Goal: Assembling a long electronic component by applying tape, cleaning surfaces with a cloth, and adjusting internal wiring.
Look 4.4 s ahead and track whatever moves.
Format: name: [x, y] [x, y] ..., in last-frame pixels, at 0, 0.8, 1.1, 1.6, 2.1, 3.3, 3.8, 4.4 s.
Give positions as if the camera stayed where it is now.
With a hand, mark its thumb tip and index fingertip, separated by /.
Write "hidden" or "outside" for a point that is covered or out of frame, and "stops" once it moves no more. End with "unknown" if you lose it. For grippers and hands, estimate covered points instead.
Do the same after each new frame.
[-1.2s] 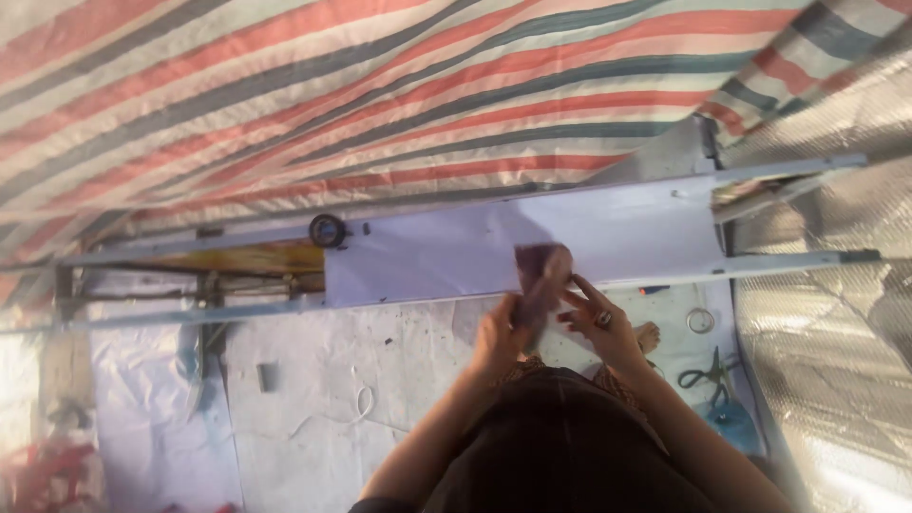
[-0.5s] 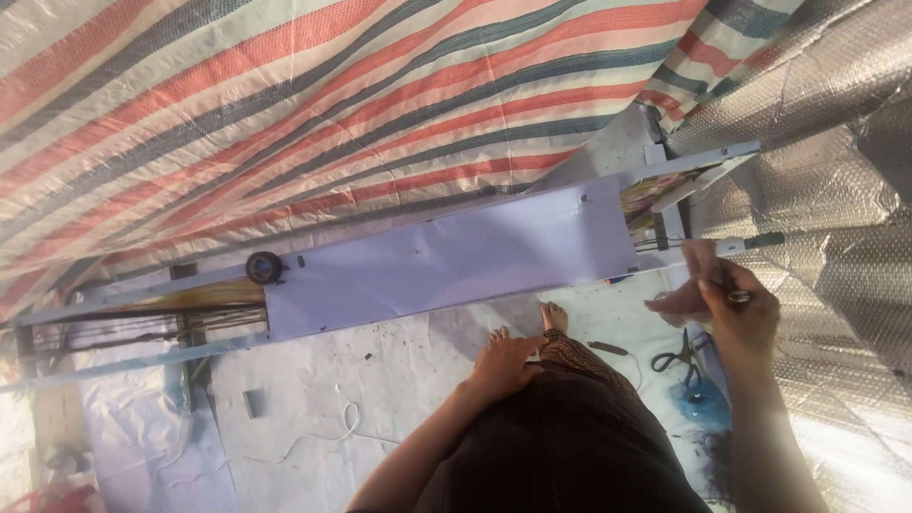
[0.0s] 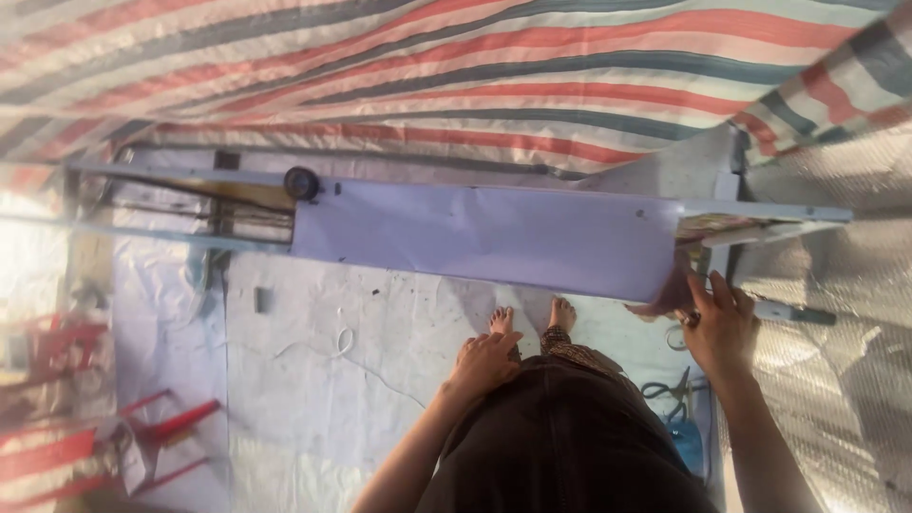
brownish-pink cloth: [671, 291] [647, 295] hidden hidden hidden hidden hidden hidden
black tape roll: [301, 182] [301, 182] [301, 182] [304, 182] [360, 271] hidden hidden hidden
left hand: [512, 366]/[519, 337] [375, 328]/[370, 301] [281, 263]/[278, 244] [320, 204]/[306, 160] [358, 289]/[362, 239] [289, 245]/[288, 227] [313, 224]/[320, 222] [316, 215]/[317, 221]
right hand: [688, 324]/[692, 278] [558, 301]/[549, 259] [416, 305]/[400, 275] [369, 328]/[368, 295] [387, 304]/[392, 287] [675, 303]/[682, 291] [427, 258]/[429, 250] [337, 256]/[341, 246]

